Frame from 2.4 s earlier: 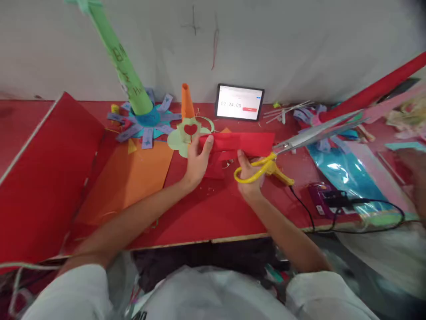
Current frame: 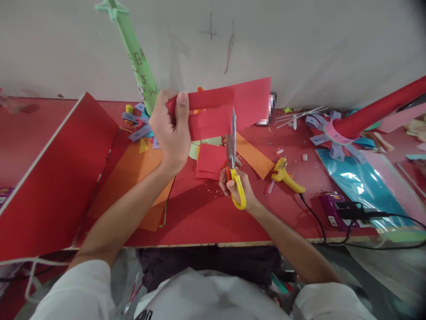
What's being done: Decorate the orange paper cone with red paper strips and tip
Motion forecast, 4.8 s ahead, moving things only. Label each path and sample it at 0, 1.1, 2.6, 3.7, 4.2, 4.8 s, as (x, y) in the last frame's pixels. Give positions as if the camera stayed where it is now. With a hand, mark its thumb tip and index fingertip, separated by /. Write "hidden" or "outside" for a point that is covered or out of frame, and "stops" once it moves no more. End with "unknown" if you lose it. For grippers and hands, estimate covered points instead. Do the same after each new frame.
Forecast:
yellow and red handled scissors: (232, 166) (232, 164) (237, 162) (239, 163) (240, 161) (249, 152)
red paper cut into strips: (220, 108) (225, 107) (232, 117) (234, 120) (236, 122) (205, 149)
left hand: (186, 88)/(187, 108) (189, 92)/(188, 111) (199, 96)/(197, 113) (205, 101)/(201, 117) (208, 100)/(201, 119) (188, 127)/(183, 137)
right hand: (229, 182)/(222, 180) (230, 177)/(222, 181) (234, 177)/(225, 180) (237, 177)/(225, 179) (234, 175)/(229, 180) (242, 167)/(236, 174)

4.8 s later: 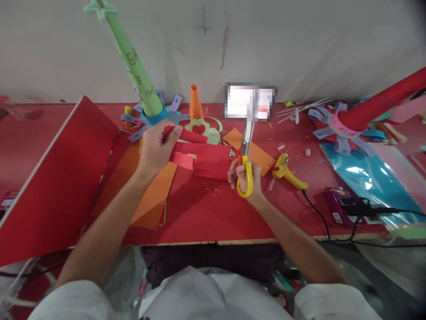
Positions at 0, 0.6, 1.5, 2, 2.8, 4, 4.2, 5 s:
yellow and red handled scissors: (245, 149) (225, 162) (229, 197) (229, 197) (229, 197) (230, 196) (236, 187) (244, 165)
orange paper cone on green flower base: (197, 116) (197, 116) (197, 116) (197, 116) (197, 116) (199, 114) (193, 104) (186, 137)
red paper cut into strips: (186, 148) (167, 163) (166, 159) stops
stack of red paper squares: (213, 162) (213, 162) (210, 161) (213, 160) (155, 151) (134, 141) stops
left hand: (181, 126)/(178, 136) (164, 152)/(162, 154) (201, 160)/(194, 146) (203, 159)/(200, 156) (146, 135)/(148, 130) (203, 117)/(202, 108) (201, 104)/(192, 101) (195, 151)/(197, 125)
right hand: (237, 165)/(233, 171) (214, 174)/(227, 176) (243, 189)/(240, 185) (236, 158)/(236, 165) (235, 160)/(236, 166) (238, 204)/(233, 188) (242, 196)/(241, 181) (249, 176)/(256, 160)

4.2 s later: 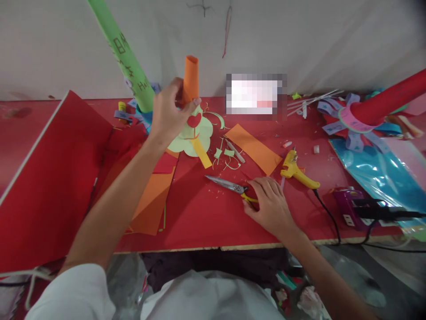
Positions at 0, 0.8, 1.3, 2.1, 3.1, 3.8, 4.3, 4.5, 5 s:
yellow and red handled scissors: (241, 190) (250, 165) (252, 155) stops
yellow glue gun: (295, 170) (295, 170) (295, 170) (295, 170) (295, 170) (297, 167) (307, 167) (306, 161) (225, 181)
orange paper cone on green flower base: (192, 98) (185, 136) (196, 131) (205, 136) stops
red paper cut into strips: (166, 164) (166, 164) (166, 164) (166, 164) (166, 164) (167, 169) (149, 176) stops
left hand: (201, 97)/(192, 95) (196, 151)/(197, 122) (205, 137)/(201, 123) (213, 153)/(205, 123) (165, 160)/(161, 158) (177, 157)/(171, 157) (197, 160)/(195, 153) (199, 161)/(198, 158) (205, 157)/(197, 147)
right hand: (247, 198)/(246, 183) (253, 176)/(262, 160) (254, 166)/(258, 148) (209, 152)/(212, 132) (249, 158)/(239, 157) (305, 178)/(304, 167) (305, 176)/(310, 166) (300, 171)/(306, 161) (238, 181)/(233, 177)

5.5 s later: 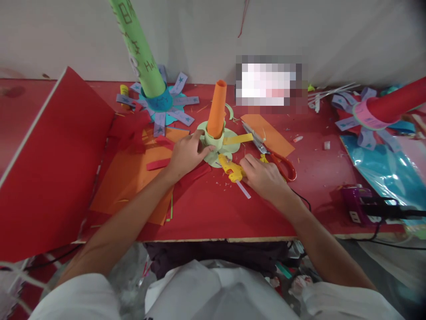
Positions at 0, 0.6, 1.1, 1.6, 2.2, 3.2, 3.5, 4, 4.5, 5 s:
yellow glue gun: (232, 170) (231, 170) (249, 174) (305, 163) stops
single red paper strip: (194, 175) (194, 175) (194, 175) (195, 173) (209, 165) (222, 166) (220, 166) (221, 166) (223, 168) (223, 171)
left hand: (213, 147)/(205, 137) (213, 146)/(205, 137) (206, 147)/(204, 151) (204, 168)/(199, 169) (215, 157)/(208, 153) (222, 159)/(219, 161) (223, 160)/(217, 165) (225, 161)/(221, 166) (225, 161)/(216, 169) (223, 162)/(216, 168)
right hand: (242, 170)/(243, 170) (243, 172)/(244, 172) (258, 175)/(250, 168) (306, 175)/(309, 161) (259, 176)/(255, 179) (225, 170)/(226, 158) (220, 171)/(222, 169) (221, 172)/(221, 170) (223, 174)/(224, 157) (226, 174)/(223, 166)

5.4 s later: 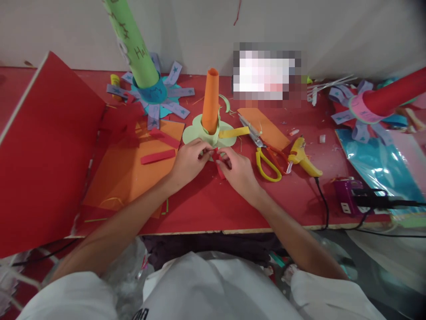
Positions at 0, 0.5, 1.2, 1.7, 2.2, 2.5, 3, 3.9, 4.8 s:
yellow glue gun: (301, 157) (301, 157) (301, 157) (301, 157) (301, 157) (301, 157) (301, 157) (298, 154) (237, 165)
single red paper strip: (218, 162) (215, 153) (215, 153) (215, 155) (216, 157) (217, 159) (215, 159) (217, 159) (218, 163)
left hand: (210, 152)/(211, 154) (207, 147)/(209, 150) (206, 155)/(211, 151) (207, 156)/(210, 149) (204, 151)/(203, 153) (207, 153)/(202, 157) (211, 157)/(205, 162) (220, 175)/(219, 175) (221, 179)/(220, 182)
right hand: (220, 161)/(216, 155) (218, 158)/(215, 154) (218, 157)/(214, 152) (218, 159)/(215, 149) (220, 157)/(217, 150) (224, 161)/(224, 163) (220, 165)/(221, 164) (303, 163)/(304, 158) (242, 166)/(240, 164)

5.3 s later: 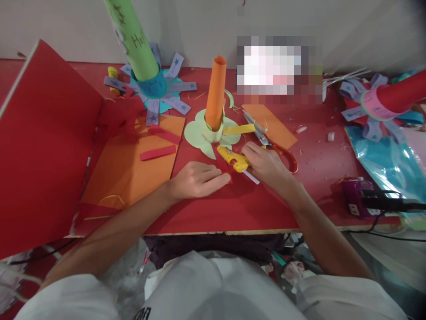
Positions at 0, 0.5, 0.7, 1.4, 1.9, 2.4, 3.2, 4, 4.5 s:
yellow glue gun: (234, 160) (251, 153) (267, 144) (274, 140) (272, 139) (271, 142) stops
single red paper strip: (220, 162) (220, 155) (224, 157) (222, 154) (217, 146) (218, 147) (222, 160) stops
left hand: (225, 178)/(223, 181) (220, 166)/(224, 164) (216, 156)/(219, 140) (228, 175)/(227, 174) (222, 165)/(229, 160) (223, 169)/(229, 157) (218, 161)/(214, 146) (216, 160)/(215, 146) (214, 147)/(206, 150)
right hand: (241, 161)/(243, 160) (246, 156)/(247, 153) (255, 149)/(259, 147) (260, 144)/(264, 146) (259, 145)/(265, 146) (257, 147)/(262, 147) stops

